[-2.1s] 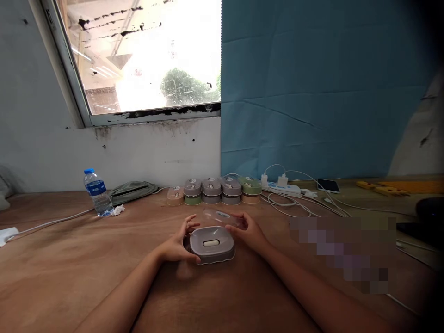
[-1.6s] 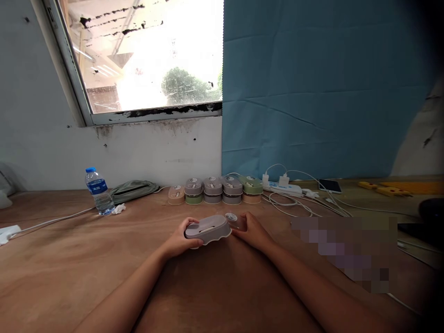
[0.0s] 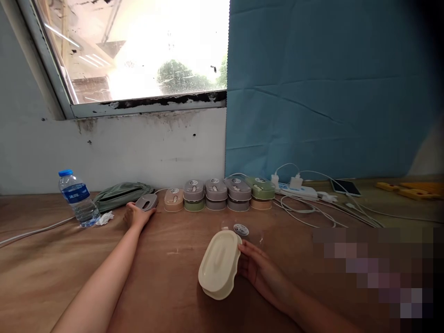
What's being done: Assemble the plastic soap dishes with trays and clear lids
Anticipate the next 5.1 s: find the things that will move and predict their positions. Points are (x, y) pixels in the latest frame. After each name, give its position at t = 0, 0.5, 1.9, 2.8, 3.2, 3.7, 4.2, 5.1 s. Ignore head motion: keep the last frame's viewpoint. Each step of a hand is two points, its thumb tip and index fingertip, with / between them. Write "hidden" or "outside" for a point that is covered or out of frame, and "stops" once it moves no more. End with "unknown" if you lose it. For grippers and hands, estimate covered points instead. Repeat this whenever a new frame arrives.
cream soap dish base: (219, 264) (220, 267) (281, 231) (273, 240) (273, 242) (273, 243) (267, 248) (249, 261)
clear plastic lid: (241, 232) (241, 232) (186, 226) (125, 236) stops
pink slotted soap tray: (173, 200) (173, 200) (173, 200) (173, 200) (173, 200) (173, 199) (171, 206) (198, 233)
clear plastic lid: (173, 194) (173, 194) (173, 194) (173, 194) (173, 194) (173, 194) (171, 200) (198, 224)
left hand: (155, 208)/(135, 204) (154, 203)/(134, 198) (181, 207)/(195, 214) (128, 222)/(124, 224) (125, 223)/(125, 224) (172, 204)/(164, 191) (181, 216)/(166, 203) (231, 290)/(240, 275)
right hand: (238, 245)/(235, 247) (238, 245)/(235, 247) (286, 221)/(286, 218) (275, 225)/(275, 223) stops

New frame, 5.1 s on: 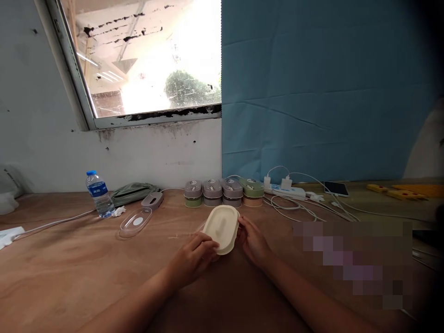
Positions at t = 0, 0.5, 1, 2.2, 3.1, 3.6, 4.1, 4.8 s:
cream soap dish base: (221, 228) (169, 209) hidden (169, 201) stops
pink slotted soap tray: (194, 220) (213, 239) (214, 237) (215, 246) (212, 249) stops
cream soap dish base: hidden (211, 258) (210, 258) (213, 271) stops
clear plastic lid: (194, 215) (213, 232) (213, 230) (200, 232) (188, 226) (138, 214) (138, 219) (139, 220)
left hand: (213, 255)/(220, 245) (170, 222)/(175, 222) unknown
right hand: (236, 217)/(235, 218) (235, 226)/(234, 225) (232, 232)/(230, 232) (222, 242)/(221, 221) (224, 244)/(218, 236) (223, 245)/(219, 238) (223, 245)/(219, 239) (222, 244)/(218, 232)

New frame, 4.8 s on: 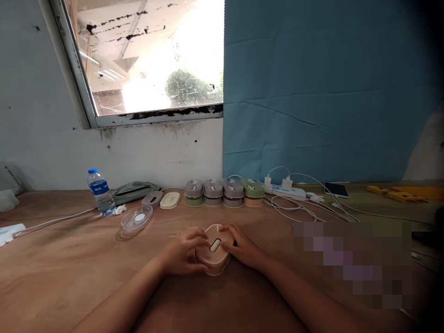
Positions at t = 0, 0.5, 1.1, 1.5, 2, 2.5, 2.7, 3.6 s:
pink slotted soap tray: (214, 248) (211, 237) (205, 225) (165, 186) (153, 193) stops
cream soap dish base: (214, 272) (213, 253) (211, 243) (211, 247) (212, 247) (212, 247) (212, 247) (214, 243)
left hand: (205, 266)/(208, 245) (202, 252)/(204, 242) (193, 232)/(193, 232) (164, 197)/(162, 193) (154, 198)/(151, 195) (155, 199)/(153, 197) (155, 200)/(153, 198) (201, 245)/(204, 238)
right hand: (223, 242)/(219, 231) (223, 236)/(219, 218) (225, 238)/(223, 214) (225, 235)/(222, 221) (225, 235)/(221, 222) (226, 235)/(221, 223) (225, 235)/(221, 223) (228, 232)/(225, 222)

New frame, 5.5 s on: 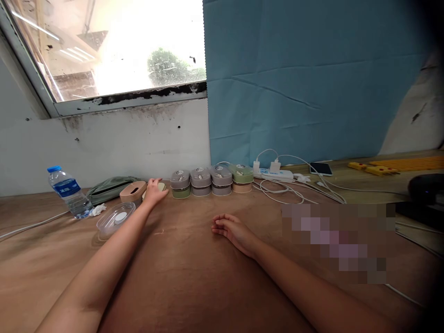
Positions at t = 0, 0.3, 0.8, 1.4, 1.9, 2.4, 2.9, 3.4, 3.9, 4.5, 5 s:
gray slotted soap tray: (180, 179) (180, 178) (181, 216) (190, 259) (193, 257) (194, 256) (193, 258) (191, 258) (191, 259) (187, 253) (185, 246)
cream soap dish base: hidden hidden (188, 228) (196, 277) (199, 275) (200, 275) (201, 275) (200, 275) (201, 275) (196, 266) (197, 257)
clear plastic lid: (180, 175) (180, 174) (181, 208) (188, 239) (172, 226) (147, 206) (115, 214) (116, 213) (117, 214) (115, 218) (115, 218)
right hand: (216, 222)/(217, 220) (217, 222)/(218, 220) (214, 224)/(214, 214) (208, 253)/(203, 215) (208, 242)/(206, 214) (207, 243)/(204, 218) (207, 243)/(204, 220) (207, 244)/(204, 221) (207, 244)/(204, 222) (211, 263)/(204, 216) (208, 255)/(207, 208)

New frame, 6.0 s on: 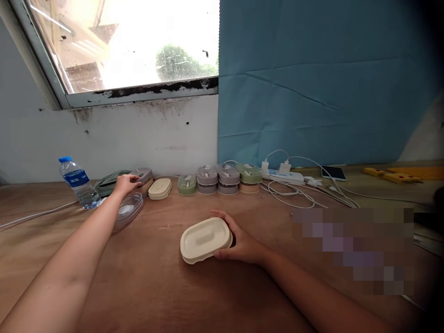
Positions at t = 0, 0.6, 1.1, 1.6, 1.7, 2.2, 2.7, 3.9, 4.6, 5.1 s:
cream soap dish base: (206, 240) (206, 240) (206, 240) (206, 239) (207, 237) (198, 215) (161, 181) (157, 186) stops
green slotted soap tray: (187, 185) (187, 185) (187, 185) (187, 185) (187, 185) (187, 185) (187, 185) (184, 186) (204, 244) (207, 249)
clear plastic lid: (187, 179) (187, 179) (187, 179) (187, 179) (187, 179) (187, 179) (187, 179) (184, 181) (203, 235) (202, 223)
cream soap dish base: hidden hidden hidden hidden hidden hidden hidden hidden (205, 263) (208, 272)
right hand: (217, 257)/(214, 212) (218, 257)/(213, 213) (218, 257)/(214, 213) (217, 256)/(214, 212) (218, 251)/(215, 211) (227, 219)/(226, 198) (221, 221)/(220, 209) (223, 222)/(222, 209) (223, 254)/(211, 215) (222, 217)/(213, 220)

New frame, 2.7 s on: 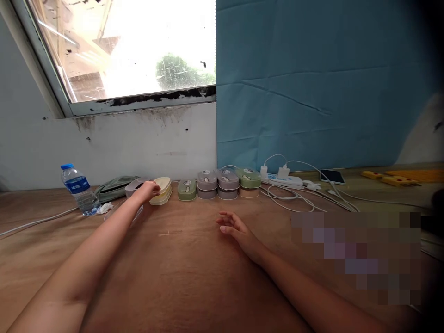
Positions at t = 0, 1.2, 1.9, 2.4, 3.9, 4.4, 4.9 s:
green slotted soap tray: (187, 191) (184, 192) (204, 251) (207, 256) stops
clear plastic lid: (187, 185) (184, 186) (201, 244) (200, 231) (124, 208) (124, 211) (116, 214)
cream soap dish base: hidden hidden (205, 271) (209, 279) stops
left hand: (161, 193)/(162, 194) (189, 197)/(184, 188) (185, 272)/(192, 242) (184, 233)/(187, 228) (125, 211)/(129, 213) (124, 218)/(128, 218) (193, 282)/(198, 231)
right hand: (221, 227)/(220, 214) (222, 228)/(222, 214) (223, 260)/(211, 221) (221, 223)/(213, 226) (227, 218)/(226, 217) (225, 223)/(223, 219) (225, 286)/(206, 236)

